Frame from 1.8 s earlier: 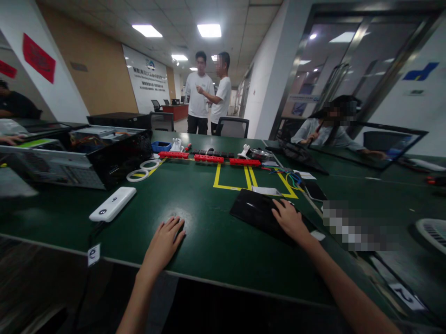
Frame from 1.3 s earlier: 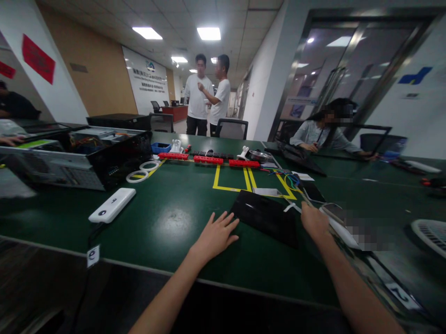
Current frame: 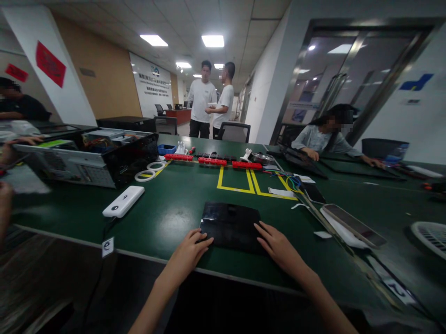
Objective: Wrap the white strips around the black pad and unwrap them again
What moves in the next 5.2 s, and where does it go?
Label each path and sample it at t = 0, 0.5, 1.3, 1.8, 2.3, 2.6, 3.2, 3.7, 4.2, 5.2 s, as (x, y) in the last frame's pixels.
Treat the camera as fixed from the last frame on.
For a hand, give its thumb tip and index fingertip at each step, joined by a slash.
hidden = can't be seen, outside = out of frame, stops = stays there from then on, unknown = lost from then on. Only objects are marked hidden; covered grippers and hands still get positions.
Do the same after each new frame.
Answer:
black pad: (232, 225) (234, 226) (232, 223) (232, 223) (232, 223) (232, 223) (232, 223) (232, 223) (232, 223) (242, 221)
white ribbon strip: (309, 209) (310, 209) (232, 228) (230, 226) (230, 227) (229, 226) (229, 228) (230, 229) (229, 229) (239, 230)
left hand: (206, 247)/(215, 240) (208, 241)/(213, 238) (192, 228)/(198, 224) (228, 254)/(231, 234) (236, 264)/(229, 230) (233, 263)/(228, 232) (232, 270)/(230, 237) (232, 265)/(229, 237) (229, 269)/(229, 239) (189, 228)/(191, 222)
right hand: (259, 239)/(254, 225) (313, 213)/(309, 212) (252, 228)/(238, 226) (243, 235)/(233, 227) (240, 238)/(231, 230) (238, 239)/(229, 231) (249, 258)/(237, 237) (248, 260)/(238, 237) (248, 260)/(238, 237) (227, 242)/(217, 225)

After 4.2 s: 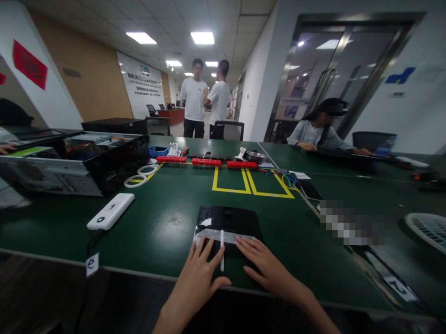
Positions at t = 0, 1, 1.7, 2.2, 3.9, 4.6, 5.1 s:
black pad: (228, 228) (238, 227) (294, 218) (295, 217) (295, 217) (269, 217) (227, 225)
white ribbon strip: (224, 238) (234, 238) (290, 225) (291, 221) hidden (320, 203) (320, 203)
left hand: (226, 280)/(225, 247) (183, 237)/(185, 229) (185, 238)/(186, 230) (185, 238)/(186, 230) (184, 238)/(186, 230) (185, 238)/(186, 230) (189, 243)/(190, 230)
right hand: (246, 269)/(235, 244) (223, 250)/(212, 232) (283, 233)/(272, 216) (289, 232)/(286, 211) unknown

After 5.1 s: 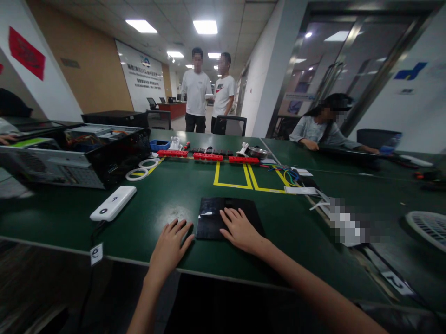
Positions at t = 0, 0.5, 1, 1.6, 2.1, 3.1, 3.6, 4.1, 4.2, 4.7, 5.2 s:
black pad: (229, 219) (230, 217) (230, 217) (230, 217) (230, 217) (230, 217) (230, 217) (230, 217) (230, 217) (236, 216) (283, 214)
white ribbon strip: (325, 199) (322, 197) (288, 198) (236, 201) (226, 220) (222, 222) (223, 222) (221, 222) (220, 222) (227, 226) (278, 224)
left hand: (191, 235)/(192, 223) (194, 239)/(201, 226) (198, 238)/(204, 228) (190, 225)/(197, 218) (216, 237)/(221, 224) (223, 245)/(222, 224) (224, 242)/(222, 224) (213, 230)/(215, 220) (204, 225)/(207, 217) (174, 225)/(176, 219) (176, 225)/(177, 220)
right hand: (220, 231)/(219, 213) (316, 206)/(316, 193) unknown

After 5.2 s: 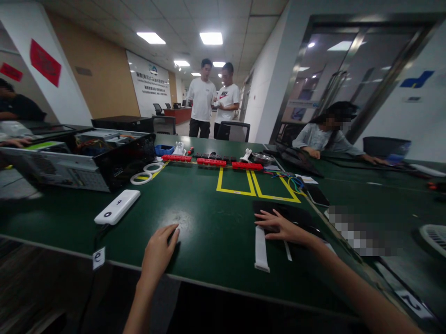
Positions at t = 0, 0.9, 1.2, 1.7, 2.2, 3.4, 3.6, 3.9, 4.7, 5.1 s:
black pad: (287, 223) (305, 227) (305, 227) (301, 225) (261, 227) (234, 224) stops
white ribbon strip: (282, 234) (330, 210) (336, 201) (350, 215) (350, 215) (357, 221) (354, 215) (293, 210) (228, 228) (229, 229)
left hand: (178, 231)/(179, 225) (179, 232)/(180, 227) (178, 232)/(180, 227) (179, 232)/(180, 227) (182, 234)/(183, 228) (189, 242)/(192, 231) (189, 242)/(192, 231) (189, 242)/(192, 231) (212, 243)/(213, 229) (235, 258)/(228, 231)
right hand: (266, 238)/(254, 224) (330, 210)/(324, 206) (342, 204)/(339, 201) (289, 220)/(290, 217) (242, 227)/(245, 216) (356, 211)/(362, 223) (351, 200)/(350, 202) (302, 209)/(302, 209) (227, 224)/(224, 225) (226, 223)/(223, 223)

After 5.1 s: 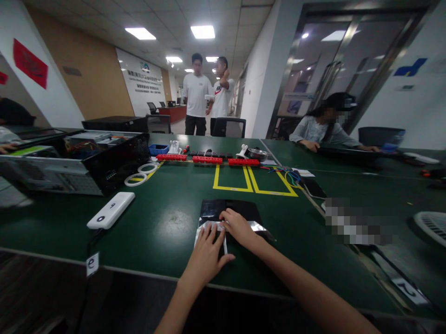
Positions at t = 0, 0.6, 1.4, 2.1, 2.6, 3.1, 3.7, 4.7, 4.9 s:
black pad: (231, 221) (231, 221) (231, 221) (263, 217) (299, 223) (301, 225) (301, 225) (238, 224) (230, 223)
white ribbon strip: (225, 227) (229, 227) (227, 230) (261, 228) (298, 230) (304, 215) (346, 211) stops
left hand: (232, 256)/(225, 229) (233, 257)/(227, 231) (188, 232)/(190, 218) unknown
right hand: (223, 221)/(220, 222) (254, 225)/(257, 226) (251, 218)/(252, 222) (245, 231)/(237, 215) (287, 231)/(280, 219) (310, 217)/(307, 214) (308, 206)/(305, 201) (220, 224)/(229, 206) (211, 224)/(222, 206)

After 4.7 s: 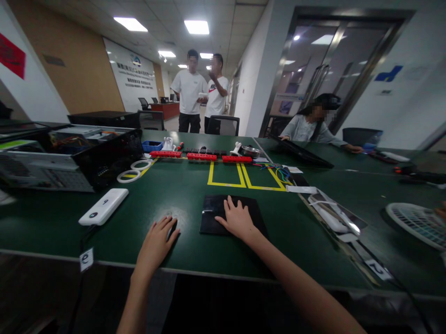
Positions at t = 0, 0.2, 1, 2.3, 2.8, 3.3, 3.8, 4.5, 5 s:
black pad: (232, 216) (225, 216) (223, 217) (223, 217) (223, 217) (223, 217) (223, 217) (223, 217) (230, 215)
white ribbon strip: (330, 203) (330, 203) (330, 203) (218, 220) (222, 220) (222, 222) (221, 222) (217, 223) (225, 224)
left hand: (177, 231)/(177, 220) (178, 231)/(177, 220) (177, 230)/(177, 220) (215, 242)/(216, 222) (231, 249)/(225, 224) (231, 251)/(224, 223) (229, 251)/(220, 223) (196, 225)/(196, 208) (170, 228)/(170, 218)
right hand: (215, 217)/(224, 200) (207, 217)/(217, 200) (341, 215)/(340, 209) (251, 226)/(241, 223) (254, 224)/(243, 222) (250, 227)/(242, 225) (250, 238)/(240, 226) (224, 218)/(217, 205) (201, 226)/(200, 208)

